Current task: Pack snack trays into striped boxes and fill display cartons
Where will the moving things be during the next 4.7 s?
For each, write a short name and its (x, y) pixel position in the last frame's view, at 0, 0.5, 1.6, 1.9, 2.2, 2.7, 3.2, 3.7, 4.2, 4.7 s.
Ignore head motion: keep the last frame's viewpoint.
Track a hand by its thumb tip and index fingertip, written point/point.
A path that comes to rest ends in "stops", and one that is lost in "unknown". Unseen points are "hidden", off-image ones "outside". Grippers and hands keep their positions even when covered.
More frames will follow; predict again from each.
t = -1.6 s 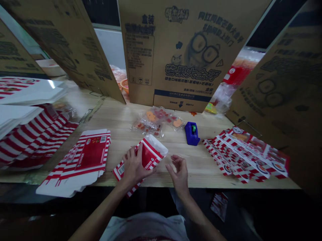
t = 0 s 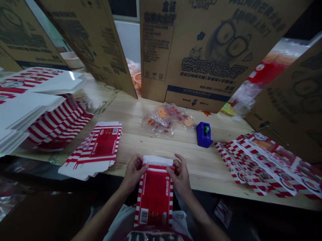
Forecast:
red and white striped box: (155, 194) (153, 197) (153, 198) (153, 199) (156, 198) (157, 191) (157, 189) (157, 199) (157, 200) (159, 202)
left hand: (148, 164)/(146, 162) (147, 167)/(148, 170) (146, 167)/(147, 170) (149, 169)/(151, 172) (154, 167)/(155, 167) (155, 167)/(152, 166) (154, 166)/(151, 165) (156, 168)/(153, 168) (158, 170)/(154, 170) (160, 175)/(159, 173)
right hand: (167, 167)/(170, 159) (165, 168)/(163, 170) (163, 170)/(163, 171) (165, 170)/(165, 174) (168, 166)/(169, 171) (209, 137)/(209, 140) (211, 141)/(209, 143) (200, 145)/(200, 148) (159, 173)/(164, 165) (163, 173)/(158, 174)

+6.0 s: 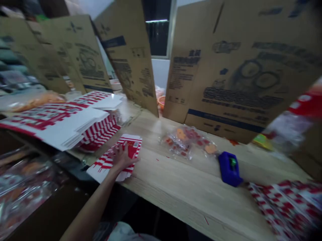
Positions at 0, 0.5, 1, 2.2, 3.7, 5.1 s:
red and white striped box: (126, 153) (123, 153) (129, 147) (176, 171) (165, 215) (166, 221)
left hand: (137, 157)/(127, 145) (134, 156)/(122, 141) (137, 159)/(127, 134) (162, 180)/(164, 179) (162, 178)/(162, 176) (160, 183)/(162, 183)

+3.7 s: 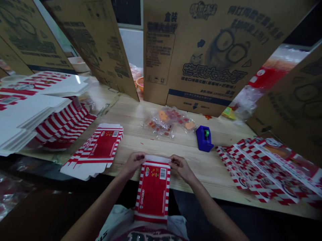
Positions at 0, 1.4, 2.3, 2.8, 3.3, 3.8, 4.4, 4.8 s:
red and white striped box: (153, 189) (155, 194) (155, 191) (156, 189) (141, 174) (140, 182) (143, 182) (150, 157)
left hand: (148, 160)/(149, 158) (148, 164)/(150, 163) (147, 165)/(148, 167) (148, 162)/(148, 159) (149, 143)/(147, 142) (161, 152)/(158, 154) (159, 153)/(158, 154) (131, 149)/(128, 149)
right hand: (167, 163)/(167, 162) (164, 166)/(162, 164) (173, 163)/(174, 154) (208, 140)/(209, 143) (210, 149)/(209, 151) (172, 158)/(174, 161) (163, 165)/(157, 163) (170, 121)/(169, 120)

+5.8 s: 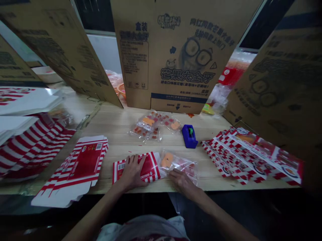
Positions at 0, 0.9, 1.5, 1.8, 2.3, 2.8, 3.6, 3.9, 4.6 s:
red and white striped box: (137, 169) (140, 171) (138, 170) (138, 172) (146, 187) (150, 200) (149, 204) stops
left hand: (146, 182)/(144, 156) (148, 186)/(147, 158) (149, 186)/(148, 159) (147, 183)/(146, 157) (142, 175)/(135, 157) (143, 189)/(137, 165) (139, 175)/(137, 169) (141, 178)/(145, 175) (143, 172)/(143, 177)

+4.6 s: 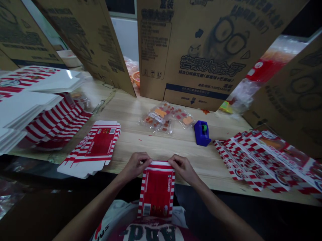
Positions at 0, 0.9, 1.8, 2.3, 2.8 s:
red and white striped box: (157, 191) (157, 192) (159, 192) (159, 184) (158, 185)
left hand: (152, 160)/(152, 165) (154, 168)/(157, 167) (158, 167)/(159, 163) (156, 162)/(154, 162) (156, 162)/(153, 161)
right hand: (168, 162)/(169, 166) (170, 169)/(168, 170) (168, 166)/(164, 166) (208, 135)/(207, 138) (206, 140)/(202, 143)

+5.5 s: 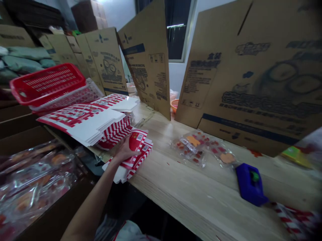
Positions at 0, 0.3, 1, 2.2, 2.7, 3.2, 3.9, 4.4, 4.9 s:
red and white striped box: (131, 149) (172, 166) (191, 194) (182, 221) (183, 227) (185, 230) (188, 228) (189, 225) (175, 206)
left hand: (140, 152)/(132, 134) (172, 181)/(166, 145) (182, 183)/(179, 182) (178, 181)/(176, 181) (179, 186)/(180, 187) (181, 186)/(180, 189) (180, 189)/(178, 188) (181, 188)/(179, 182) (181, 168)/(178, 170)

